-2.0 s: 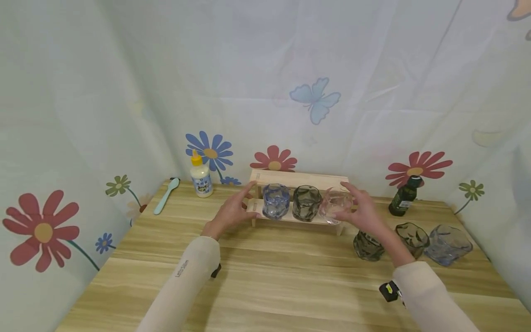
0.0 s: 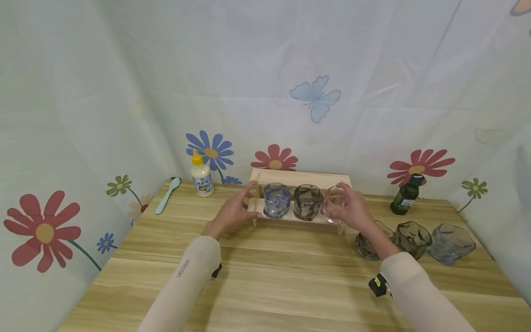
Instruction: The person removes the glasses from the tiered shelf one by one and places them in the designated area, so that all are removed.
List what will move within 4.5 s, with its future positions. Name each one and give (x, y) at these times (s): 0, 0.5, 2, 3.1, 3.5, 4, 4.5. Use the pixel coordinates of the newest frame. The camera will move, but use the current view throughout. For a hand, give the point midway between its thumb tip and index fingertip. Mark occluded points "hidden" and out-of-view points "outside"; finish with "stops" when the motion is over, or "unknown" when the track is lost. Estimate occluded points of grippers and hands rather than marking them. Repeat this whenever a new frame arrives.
pink glass: (335, 204) (336, 204) (359, 216) (374, 259) (374, 267) stops
right hand: (325, 198) (327, 199) (348, 208) (359, 250) (359, 260) stops

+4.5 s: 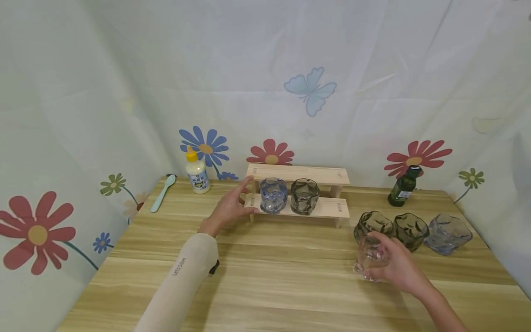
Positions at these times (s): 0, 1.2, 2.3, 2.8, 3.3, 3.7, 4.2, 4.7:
right hand: (357, 251) (366, 257) (344, 217) (315, 199) (306, 193) (300, 191) (293, 190) (292, 191)

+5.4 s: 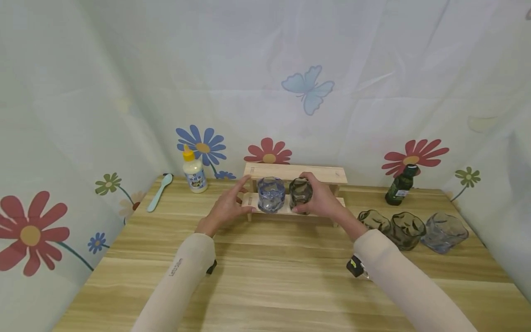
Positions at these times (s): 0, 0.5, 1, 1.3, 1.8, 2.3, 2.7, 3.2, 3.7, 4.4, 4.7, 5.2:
dark green glass: (302, 195) (309, 194) (325, 196) (340, 201) (369, 206) (393, 218) (409, 230) (427, 241) (425, 251) (415, 257) stops
right hand: (290, 192) (298, 191) (313, 194) (327, 196) (354, 201) (377, 212) (391, 223) (409, 231) (409, 241) (403, 249) stops

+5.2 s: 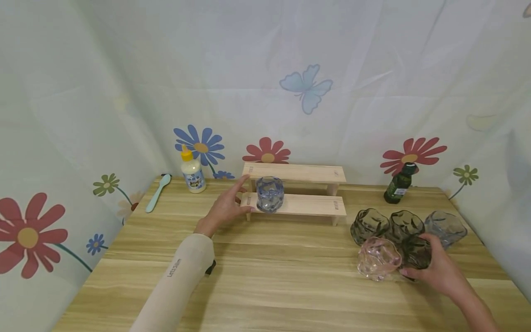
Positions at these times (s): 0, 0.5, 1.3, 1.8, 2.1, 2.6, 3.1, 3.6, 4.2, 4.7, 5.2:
dark green glass: (414, 256) (426, 262) stops
right hand: (403, 248) (409, 242) (347, 206) (319, 198) (301, 196) (286, 193) (271, 191) (262, 190) (259, 189) (259, 190) (264, 189)

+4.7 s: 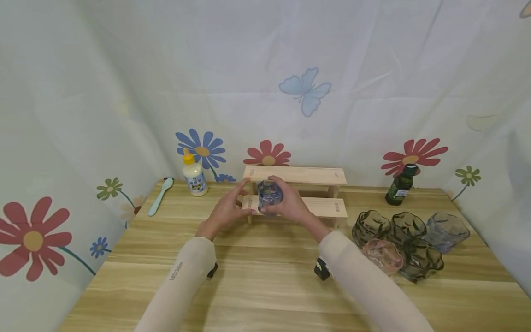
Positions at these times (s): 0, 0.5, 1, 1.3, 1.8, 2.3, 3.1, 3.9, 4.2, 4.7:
blue glass: (270, 196) (275, 196) (287, 193) (298, 192) (329, 190) (357, 196) (406, 211) (462, 231) (474, 239) (470, 254)
right hand: (260, 192) (265, 192) (277, 189) (287, 187) (318, 184) (345, 189) (391, 203) (450, 219) (463, 225) (458, 242)

